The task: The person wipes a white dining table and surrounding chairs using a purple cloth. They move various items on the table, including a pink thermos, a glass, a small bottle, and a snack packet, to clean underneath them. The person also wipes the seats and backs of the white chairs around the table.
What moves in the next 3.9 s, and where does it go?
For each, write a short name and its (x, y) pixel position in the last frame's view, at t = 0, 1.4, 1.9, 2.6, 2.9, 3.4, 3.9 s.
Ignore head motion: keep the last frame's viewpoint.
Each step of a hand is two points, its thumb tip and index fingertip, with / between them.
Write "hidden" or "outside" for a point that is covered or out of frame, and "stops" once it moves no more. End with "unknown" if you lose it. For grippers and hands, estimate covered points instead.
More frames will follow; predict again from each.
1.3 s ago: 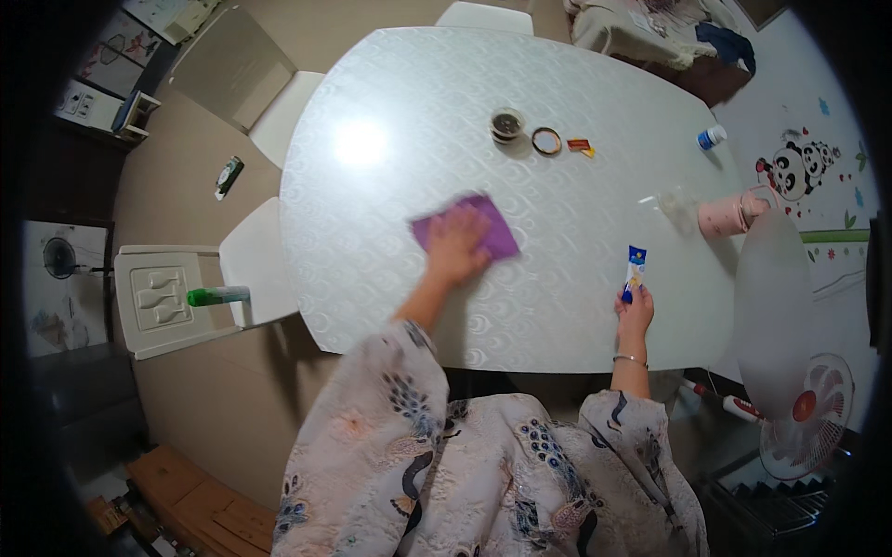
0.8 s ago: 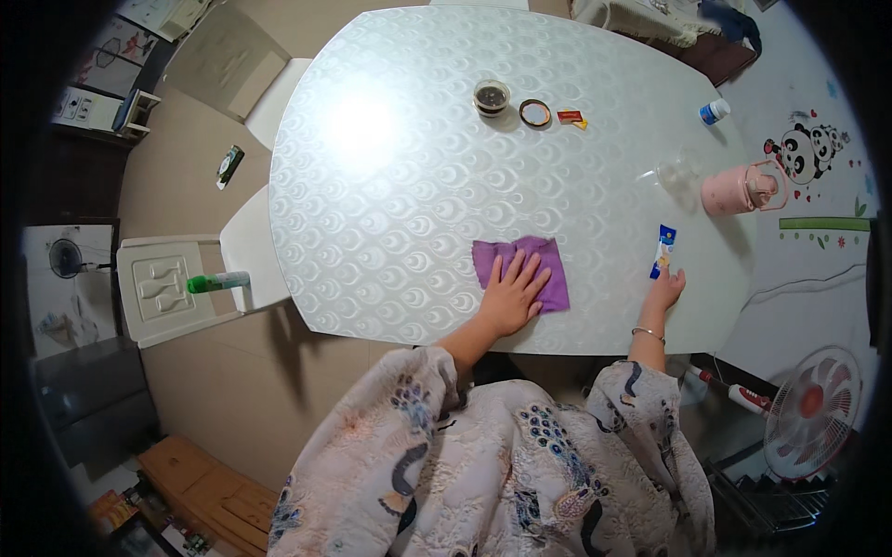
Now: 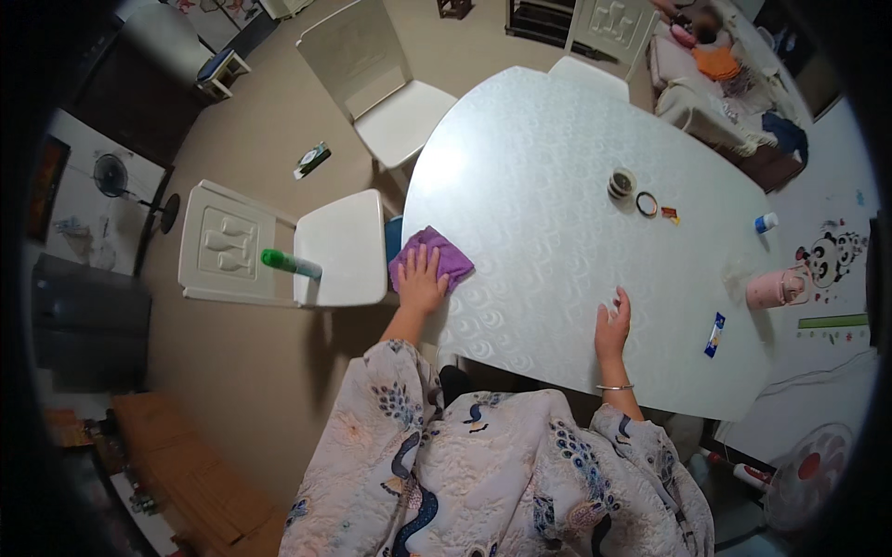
purple cloth: (432, 260) (458, 147) (480, 162) (490, 108) (568, 183) (463, 185) (462, 265)
left hand: (449, 280)/(438, 252) (463, 164)/(457, 140) (483, 178)/(493, 155) (494, 123)/(493, 104) (567, 204)/(581, 186) (477, 208)/(478, 180) (428, 247)/(428, 234)
right hand: (602, 309)/(620, 290) (571, 311)/(592, 300) (563, 321)/(588, 315) (558, 319)/(584, 313) (558, 317)/(586, 311) (557, 312)/(580, 306) (519, 303)/(527, 293)

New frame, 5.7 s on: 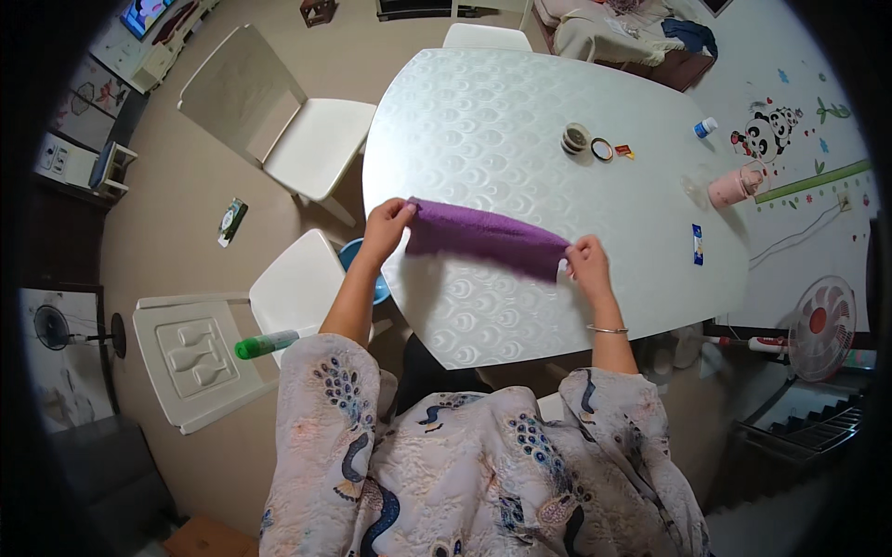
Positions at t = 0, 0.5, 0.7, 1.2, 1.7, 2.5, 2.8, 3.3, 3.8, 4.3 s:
purple cloth: (488, 238) (491, 265) (491, 266) (469, 262) (458, 261) (492, 265) (532, 362) (509, 305) (507, 305) (617, 321)
left hand: (412, 207)/(413, 211) (408, 289)/(414, 278) (420, 288)/(411, 281) (414, 285)/(412, 279) (456, 276)/(455, 248) (503, 288)/(508, 258) (534, 381)/(552, 373) (473, 285)/(477, 281) (454, 316)/(462, 290) (432, 294)/(432, 267)
right hand: (570, 248)/(573, 249) (571, 296)/(568, 292) (571, 294)/(578, 296) (499, 255)/(503, 252) (530, 273)/(527, 269) (606, 320)/(603, 316) (617, 313)/(611, 309) (615, 309)/(608, 305) (544, 301)/(545, 293) (589, 323)/(611, 305)

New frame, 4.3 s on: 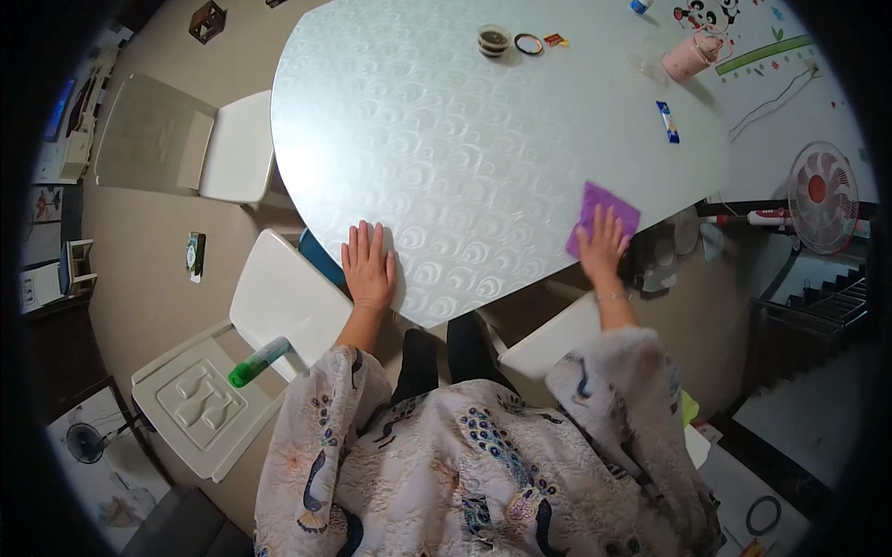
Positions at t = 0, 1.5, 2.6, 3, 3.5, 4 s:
purple cloth: (604, 223) (387, 230) (355, 196) (328, 134) (319, 158) (330, 145)
left hand: (390, 253)/(380, 225) (345, 342)/(330, 325) (332, 265)/(326, 242) (313, 290)/(310, 276) (296, 205)/(289, 187) (313, 146)/(299, 138)
right hand: (573, 233)/(592, 207) (383, 271)/(350, 241) (357, 214)/(342, 172) (327, 153)/(321, 111) (339, 139)/(337, 111) (340, 87)/(339, 63)

